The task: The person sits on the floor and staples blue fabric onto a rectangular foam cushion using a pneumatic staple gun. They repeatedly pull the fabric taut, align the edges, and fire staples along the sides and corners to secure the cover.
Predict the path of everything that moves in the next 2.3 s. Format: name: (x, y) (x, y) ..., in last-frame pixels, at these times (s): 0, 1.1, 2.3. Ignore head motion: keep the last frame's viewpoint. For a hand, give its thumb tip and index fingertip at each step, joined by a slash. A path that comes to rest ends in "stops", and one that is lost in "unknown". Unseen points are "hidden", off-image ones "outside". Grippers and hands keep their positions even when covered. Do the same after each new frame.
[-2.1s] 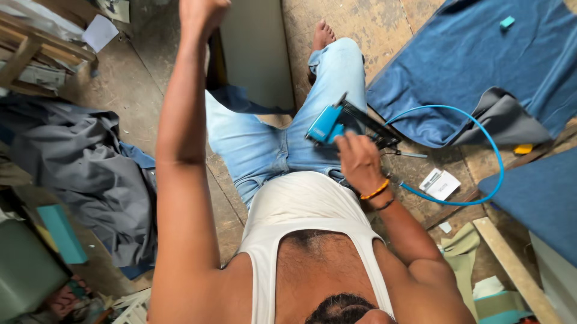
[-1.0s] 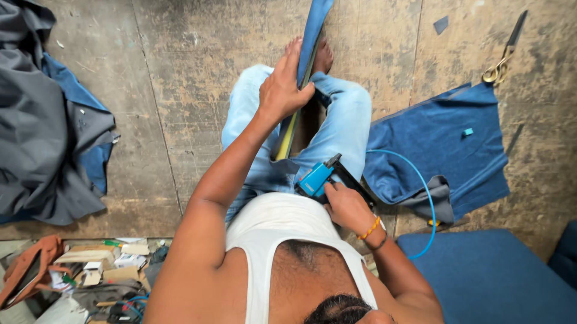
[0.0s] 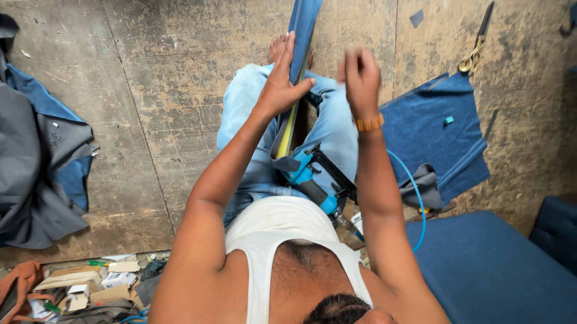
foam cushion panel with blue fabric cover: (297, 72) (298, 48) (295, 37)
left hand: (314, 81)/(292, 32) (305, 11)/outside outside
right hand: (347, 50)/(342, 58) (324, 2)/outside outside

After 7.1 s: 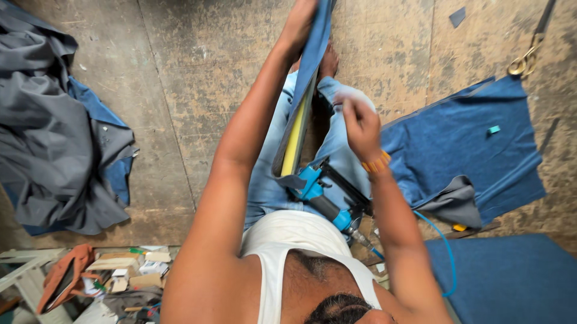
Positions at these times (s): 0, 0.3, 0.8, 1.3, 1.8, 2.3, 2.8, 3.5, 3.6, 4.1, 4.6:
foam cushion panel with blue fabric cover: (307, 76) (306, 67) (311, 75) (310, 70) (306, 72) (303, 70) (303, 79) (304, 68) (303, 70) (309, 85) (297, 99)
left hand: (319, 0)/outside (306, 23)/(315, 9) (313, 61)/(306, 25) (313, 53)/(307, 14) outside outside unknown
right hand: (345, 103)/(338, 98) (319, 62)/(321, 38) (313, 70)/(313, 52) (331, 3)/(313, 23) (331, 10)/(314, 26) (325, 3)/(308, 20) (323, 13)/(314, 4) outside/(309, 24) outside/(309, 23) (323, 35)/(322, 47) (322, 215)/(325, 211)

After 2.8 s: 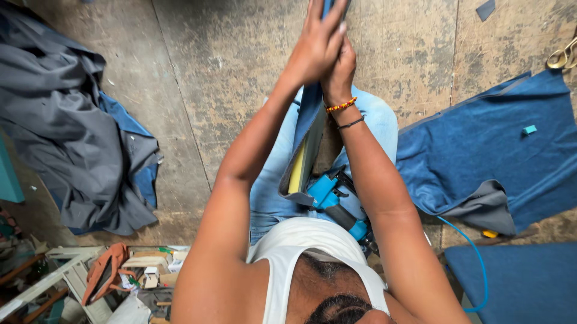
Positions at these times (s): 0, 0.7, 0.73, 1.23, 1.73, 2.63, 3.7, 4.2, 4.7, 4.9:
foam cushion panel with blue fabric cover: (314, 93) (315, 81) (314, 83) (320, 98) (311, 109) (304, 106) (305, 106) (308, 103) (310, 99) (312, 98)
blue pneumatic staple gun: (336, 202) (336, 202) (336, 202) (336, 202) (335, 202) (350, 65) (391, 75) (337, 205) (328, 206) (328, 206)
right hand: (332, 27)/(324, 17) (329, 13)/(319, 38) (330, 13)/(319, 37) (333, 49)/(333, 61) (338, 227)/(340, 223) (354, 86)/(359, 73) (389, 110)/(398, 87) (337, 229)/(325, 212) (343, 173)/(338, 172) (333, 97)/(331, 83)

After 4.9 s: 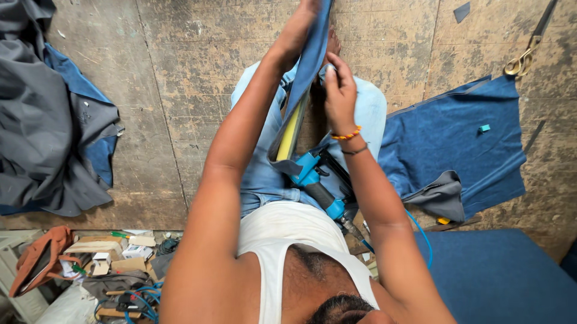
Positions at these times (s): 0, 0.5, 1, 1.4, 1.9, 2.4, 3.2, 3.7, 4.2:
foam cushion panel with blue fabric cover: (308, 67) (310, 74) (311, 72) (312, 64) (314, 64) (307, 65) (304, 65) (307, 73) (302, 86)
left hand: outside (302, 51)/(313, 23) (309, 81)/(309, 46) (307, 75)/(311, 34) (314, 81)/(317, 31) (321, 1)/outside outside (312, 45)/(309, 6) (294, 40)/(289, 10)
right hand: (331, 68)/(329, 54) (318, 70)/(319, 54) (316, 64)/(314, 48) (324, 22)/(323, 41) (329, 14)/(321, 34) (328, 22)/(318, 29) (324, 31)/(317, 46) (322, 25)/(316, 39) (314, 201)/(323, 198)

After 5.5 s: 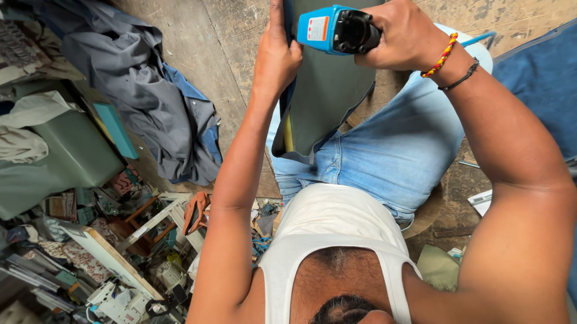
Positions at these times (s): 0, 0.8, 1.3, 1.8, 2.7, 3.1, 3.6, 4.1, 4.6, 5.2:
foam cushion panel with blue fabric cover: (326, 72) (329, 59) (335, 55) (334, 50) (332, 41) (336, 28) (333, 42) (342, 32) (333, 33) (333, 32)
blue pneumatic staple gun: (343, 31) outside (391, 145) (370, 172) (351, 171) stops
left hand: (293, 41)/outside (305, 30)/outside (330, 2)/outside unknown
right hand: (362, 56)/(361, 38) (363, 23)/outside (390, 173)/(385, 150) (377, 195)/(364, 177) (338, 63)/(338, 40) (345, 26)/(341, 34) (340, 14)/(332, 18) (347, 17)/(339, 29) (342, 22)/(334, 37) (338, 25)/(335, 8)

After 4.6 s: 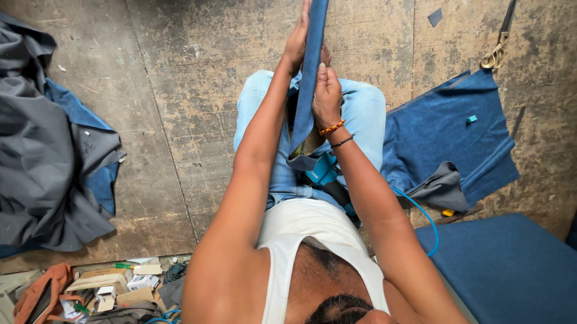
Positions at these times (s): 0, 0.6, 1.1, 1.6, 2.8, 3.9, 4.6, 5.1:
foam cushion panel with blue fabric cover: (310, 67) (312, 65) (305, 68) (302, 78) (300, 100) (298, 85) (300, 99) (301, 95)
blue pneumatic staple gun: (328, 175) (328, 175) (328, 175) (328, 175) (353, 160) (323, 106) (329, 86) (322, 76)
left hand: (309, 2)/outside (328, 53)/(314, 7) (295, 75)/(296, 47) (298, 97)/(291, 68) (277, 94)/(268, 59) (276, 106)/(270, 66) (275, 103)/(271, 56) (275, 98)/(272, 53)
right hand: (323, 59)/(311, 70) (319, 60)/(313, 50) (313, 58)/(306, 62) (301, 70)/(301, 81) (363, 183)/(369, 160) (326, 107)/(324, 97) (329, 94)/(329, 82) (323, 84)/(328, 76)

